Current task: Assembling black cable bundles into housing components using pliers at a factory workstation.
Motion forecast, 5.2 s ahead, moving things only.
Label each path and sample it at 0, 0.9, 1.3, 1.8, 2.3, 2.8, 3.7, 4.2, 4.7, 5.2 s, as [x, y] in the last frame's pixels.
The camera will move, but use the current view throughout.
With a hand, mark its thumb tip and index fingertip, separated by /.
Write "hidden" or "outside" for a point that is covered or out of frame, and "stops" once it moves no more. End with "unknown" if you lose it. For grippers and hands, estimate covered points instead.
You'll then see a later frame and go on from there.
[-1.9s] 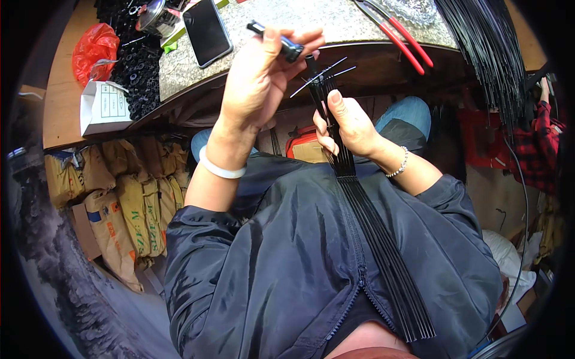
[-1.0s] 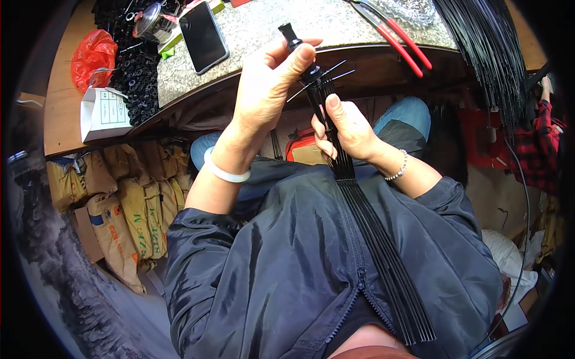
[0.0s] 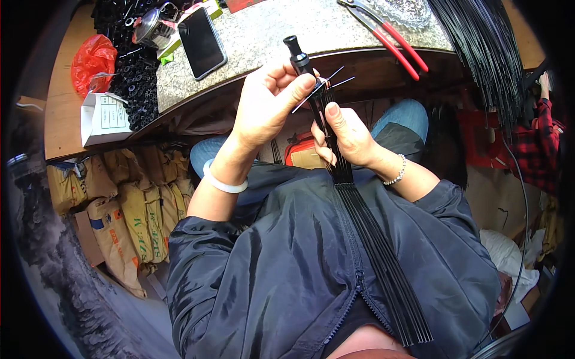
bundle of thin black rods: [353, 204] [350, 201] [347, 189] [295, 103] [321, 49] [281, 78] [273, 87] [273, 79] [272, 80] [253, 72]
black plastic tubular housing: [301, 63] [313, 63] [291, 126] [258, 37] [317, 13] [299, 25] [278, 22] [273, 26] [265, 27] [231, 34]
left hand: [310, 78]/[314, 73] [323, 106]/[324, 73] [313, 149]/[292, 146] [249, 60]/[281, 49] [248, 58]/[286, 26] [306, 58]/[292, 39] [287, 56]/[277, 38] [281, 58]/[277, 41] [276, 61]/[275, 45] [272, 58]/[269, 45]
right hand: [335, 101]/[318, 142] [341, 102]/[326, 145] [328, 149]/[316, 175] [299, 78]/[265, 100] [334, 56]/[315, 89] [311, 78]/[298, 81] [305, 79]/[300, 66] [300, 69]/[291, 69] [293, 68]/[285, 69] [282, 71]/[282, 65]

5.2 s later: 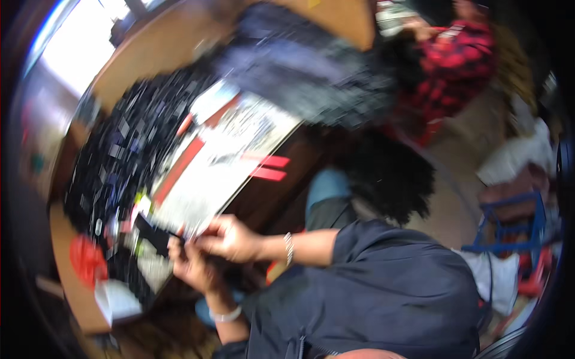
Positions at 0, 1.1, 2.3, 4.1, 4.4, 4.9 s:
bundle of thin black rods: [184, 253] [208, 254] [191, 255] [182, 262] [172, 283] [169, 270]
black plastic tubular housing: [160, 239] [179, 243] [174, 239] [170, 257] [156, 282] [159, 265]
left hand: [188, 240]/[183, 231] [191, 241]/[181, 228] [187, 262]/[184, 231] [190, 237]/[182, 221] [181, 258]/[172, 243] [181, 251]/[172, 234]
right hand: [197, 245]/[196, 240] [203, 245]/[203, 245] [201, 245]/[204, 248] [200, 255]/[200, 254] [209, 251]/[215, 250] [257, 173]/[255, 166]

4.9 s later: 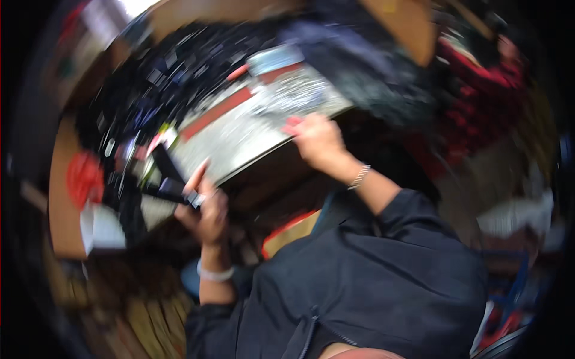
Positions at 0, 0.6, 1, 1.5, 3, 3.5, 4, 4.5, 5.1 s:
bundle of thin black rods: [184, 199] [188, 190] [200, 182] [200, 184] [210, 195] [194, 190] [204, 192] [215, 191] [192, 191]
black plastic tubular housing: [176, 191] [171, 169] [180, 157] [182, 157] [196, 166] [173, 167] [191, 162] [207, 163] [172, 163]
red-handled pliers: [287, 124] [268, 175] [265, 168] [262, 170] [268, 189] [267, 149] [241, 143] [230, 149] [253, 151]
left hand: [206, 183]/[202, 164] [203, 169]/[200, 154] [214, 164]/[209, 148] [217, 163]/[214, 149] [229, 174]/[228, 158] [215, 166]/[217, 156] [226, 163]/[226, 164] [238, 175]/[239, 161] [207, 162]/[212, 151]
right hand: [299, 137]/[299, 130] [300, 185]/[293, 175] [306, 180]/[285, 161] [305, 182]/[293, 164] [296, 199]/[293, 201] [294, 179]/[287, 171] [235, 195]/[229, 163] [231, 193]/[227, 176] [281, 169]/[268, 154]

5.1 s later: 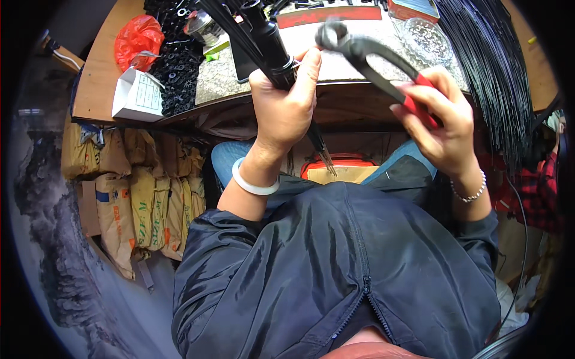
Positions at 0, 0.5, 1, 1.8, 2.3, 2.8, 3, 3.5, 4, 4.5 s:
bundle of thin black rods: [280, 81] [284, 76] [288, 81] [290, 89] [283, 88] [287, 91] [283, 88] [301, 94] [303, 97] [306, 99]
black plastic tubular housing: [269, 39] [278, 34] [285, 38] [289, 49] [282, 55] [287, 57] [279, 53] [302, 57] [305, 60] [310, 61]
red-handled pliers: [386, 72] [387, 85] [386, 87] [374, 108] [368, 109] [366, 145] [358, 154] [376, 119] stops
left hand: [317, 55]/[327, 47] [315, 61]/[323, 44] [313, 73]/[328, 50] [332, 68]/[334, 67] [330, 71]/[333, 64] [334, 70]/[340, 58] [325, 66]/[333, 53] [345, 81]/[351, 69] [345, 79]/[349, 65] [346, 81]/[350, 70]
right hand: [401, 110]/[400, 86] [412, 107]/[420, 92] [419, 109]/[425, 96] [394, 139]/[407, 104] [389, 140]/[396, 103] [393, 200]/[372, 186] [378, 168]/[374, 154] [405, 131]/[388, 147] [403, 142]/[386, 150] [392, 136]/[389, 150]

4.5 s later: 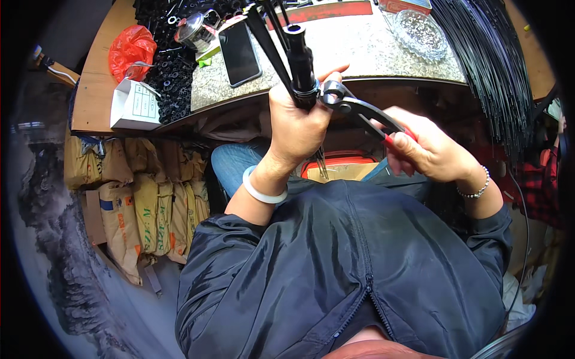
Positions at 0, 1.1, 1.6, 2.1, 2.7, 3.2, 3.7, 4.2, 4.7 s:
bundle of thin black rods: [298, 101] [285, 90] [298, 95] [306, 101] [289, 92] [294, 97] [296, 100] [296, 102] [262, 92]
black plastic tubular housing: [301, 61] [279, 57] [296, 63] [309, 66] [277, 55] [286, 57] [286, 62] [289, 65] [243, 57]
red-handled pliers: [370, 117] [411, 24] [436, 41] [405, 35] [427, 87] [377, 111] [353, 177] [336, 176] [351, 67]
left hand: [338, 80]/[342, 68] [325, 67]/[333, 55] [342, 76]/[347, 60] [346, 82]/[349, 65] [335, 74]/[341, 66] [343, 79]/[345, 71] [337, 80]/[347, 61] [344, 87]/[355, 82] [302, 62]/[310, 46]
right hand: [388, 134]/[386, 149] [427, 32]/[428, 30] [390, 55]/[377, 64] [359, 63]/[354, 68] [353, 80]/[352, 69] [352, 69]/[356, 65] [328, 97]/[330, 85] [325, 98]/[328, 87] [381, 111]/[374, 109]

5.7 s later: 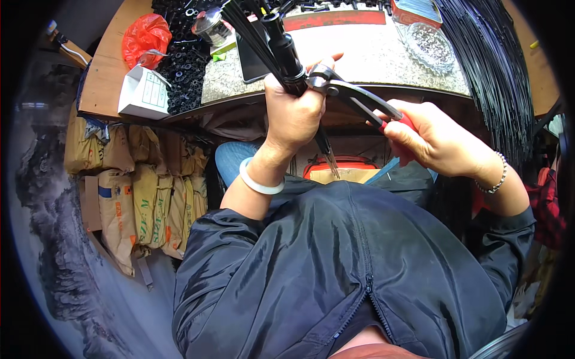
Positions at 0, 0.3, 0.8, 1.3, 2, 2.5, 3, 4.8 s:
bundle of thin black rods: [289, 87] [289, 86] [241, 92] [203, 121] [365, 116] [373, 117] [384, 136] [378, 114]
black plastic tubular housing: [283, 49] [278, 46] [182, 68] [154, 122] hidden hidden hidden hidden
red-handled pliers: [367, 105] [367, 100] [367, 60] [380, 58] stops
left hand: [327, 66]/[334, 68] [325, 66]/[332, 64] [248, 55]/[264, 25] [206, 85]/[216, 58] [361, 66]/[361, 29] [369, 79]/[370, 71] [268, 83]/[268, 76] [353, 16]/[379, 1]
right hand: [385, 127]/[390, 135] [386, 127]/[399, 131] [387, 85]/[386, 65] [355, 205]/[343, 170] [335, 142]/[341, 149] [412, 63]/[370, 52] [474, 107]/[447, 97] [376, 93]/[367, 88]

